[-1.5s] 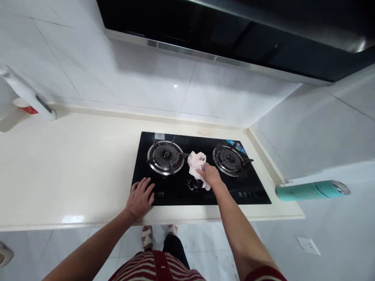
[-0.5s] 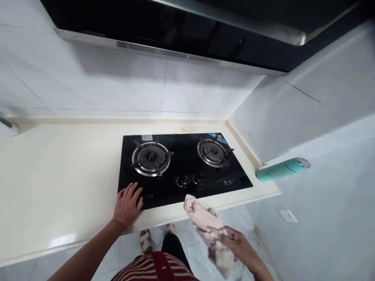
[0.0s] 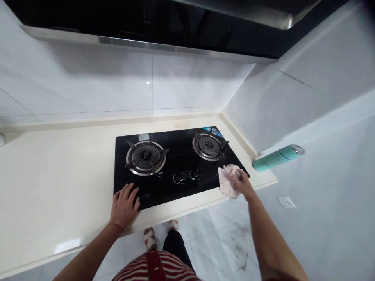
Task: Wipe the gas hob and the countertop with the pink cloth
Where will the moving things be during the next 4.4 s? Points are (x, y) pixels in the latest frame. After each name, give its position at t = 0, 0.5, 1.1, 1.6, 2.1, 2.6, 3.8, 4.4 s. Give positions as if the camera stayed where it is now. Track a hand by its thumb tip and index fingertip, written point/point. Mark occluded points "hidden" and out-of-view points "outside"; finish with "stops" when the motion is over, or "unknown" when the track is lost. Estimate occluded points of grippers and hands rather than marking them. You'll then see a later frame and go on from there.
pink cloth: (229, 180) (170, 200) (210, 188) (255, 181) (203, 191) (195, 204) (111, 224) (196, 206)
left hand: (137, 198)/(138, 189) (138, 197)/(139, 188) (162, 202)/(162, 194) (163, 202)/(161, 194) (163, 202)/(161, 194) (198, 217)/(193, 198) (116, 233)/(110, 225) (205, 218)/(202, 205)
right hand: (231, 173)/(237, 170) (166, 215)/(169, 200) (207, 196)/(210, 186) (257, 181)/(262, 177) (199, 207)/(199, 192) (215, 183)/(209, 178) (212, 184)/(211, 178) (212, 185)/(211, 179)

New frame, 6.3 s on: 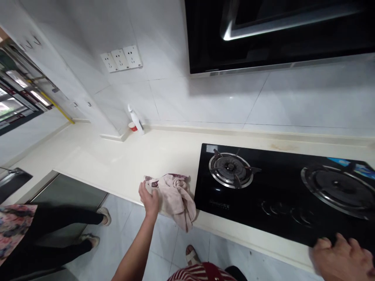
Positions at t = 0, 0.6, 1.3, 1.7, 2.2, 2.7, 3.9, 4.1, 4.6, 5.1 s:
pink cloth: (173, 198) (180, 181) (169, 216) (173, 195) (173, 180) (174, 196) (190, 162) (199, 155) (195, 187) (203, 183)
left hand: (158, 186)/(150, 177) (189, 177)/(184, 170) (166, 206)/(166, 201) (183, 209)/(181, 196) (188, 184)/(184, 175) (190, 211)/(189, 196) (192, 165)/(193, 157) (205, 163)/(207, 156) (194, 204)/(201, 197) (206, 182)/(208, 175)
right hand: (326, 239)/(337, 228) (329, 239)/(340, 233) (327, 240)/(341, 233) (329, 242)/(341, 232) (280, 237)/(278, 229) (182, 203)/(177, 194) (207, 194)/(205, 187) (206, 194)/(204, 187) (213, 193)/(211, 189) (229, 197)/(223, 197)

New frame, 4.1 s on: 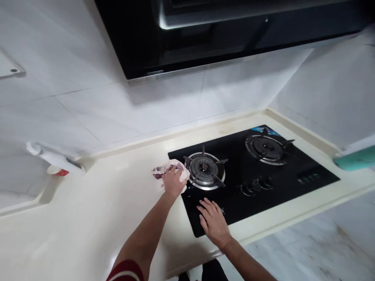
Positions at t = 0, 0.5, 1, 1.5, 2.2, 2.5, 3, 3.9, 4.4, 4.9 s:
pink cloth: (173, 173) (186, 214) (198, 210) (211, 199) (161, 257) (201, 241) (234, 213) (172, 253) (187, 261) (240, 234)
left hand: (183, 178)/(180, 169) (196, 236)/(198, 223) (199, 207)/(197, 198) (226, 218)/(223, 197) (157, 266)/(151, 251) (198, 242)/(188, 225) (206, 229)/(201, 219) (186, 251)/(166, 231) (200, 255)/(191, 234) unknown
right hand: (202, 216)/(196, 208) (208, 211)/(204, 208) (229, 212)/(221, 213) (237, 217)/(231, 205) (184, 249)/(175, 244) (206, 253)/(200, 215) (236, 214)/(238, 196) (204, 224)/(198, 217) (208, 236)/(202, 235) (244, 233)/(240, 211)

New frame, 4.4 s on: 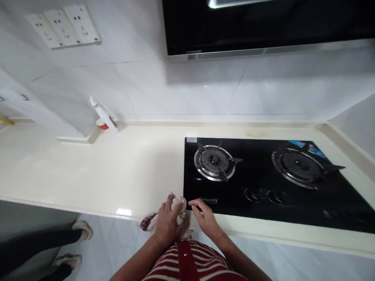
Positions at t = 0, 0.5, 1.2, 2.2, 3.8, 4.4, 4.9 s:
pink cloth: (170, 216) (220, 214) (189, 216) (118, 231) (136, 218) (111, 249) (114, 243)
right hand: (193, 206)/(189, 204) (224, 213)/(230, 199) (170, 233)/(170, 211) (128, 237)/(124, 211) (146, 249)/(151, 230) (150, 258)/(163, 229) (161, 259)/(165, 237)

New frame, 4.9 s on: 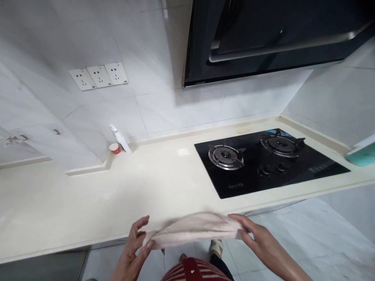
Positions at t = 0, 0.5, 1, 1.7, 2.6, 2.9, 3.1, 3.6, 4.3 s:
pink cloth: (193, 229) (181, 196) (183, 191) (180, 191) (155, 199) (151, 206) (150, 224) (190, 204) (185, 173)
left hand: (151, 240)/(157, 238) (143, 171)/(143, 177) (155, 205)/(150, 207) (199, 191)/(196, 181) (162, 201)/(156, 189) (156, 214)/(148, 202) (155, 235)/(146, 221) (201, 213)/(195, 195) (158, 209)/(153, 197)
right hand: (237, 228)/(229, 214) (214, 152)/(212, 152) (221, 188)/(220, 191) (212, 198)/(210, 189) (162, 193)/(160, 186) (158, 201)/(154, 193) (159, 220)/(150, 213) (203, 208)/(199, 197) (179, 165)/(184, 158)

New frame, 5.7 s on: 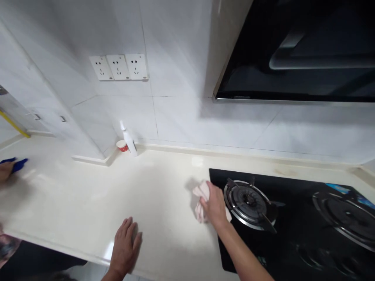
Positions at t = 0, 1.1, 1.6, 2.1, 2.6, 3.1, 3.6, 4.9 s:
pink cloth: (206, 202) (289, 276) (202, 208) (160, 248) (161, 254) (98, 260) (123, 264) (154, 275)
left hand: (139, 235)/(136, 224) (140, 233)/(137, 224) (141, 236)/(138, 226) (139, 242)/(136, 228) (176, 250)/(168, 226) (106, 248)/(103, 240) (135, 260)/(128, 250) outside/(165, 276)
right hand: (203, 197)/(206, 181) (267, 266)/(283, 251) (188, 208)/(192, 195) (144, 262)/(139, 241) (188, 227)/(186, 213) (187, 229)/(186, 214) (188, 230)/(187, 214) (186, 226)/(186, 214)

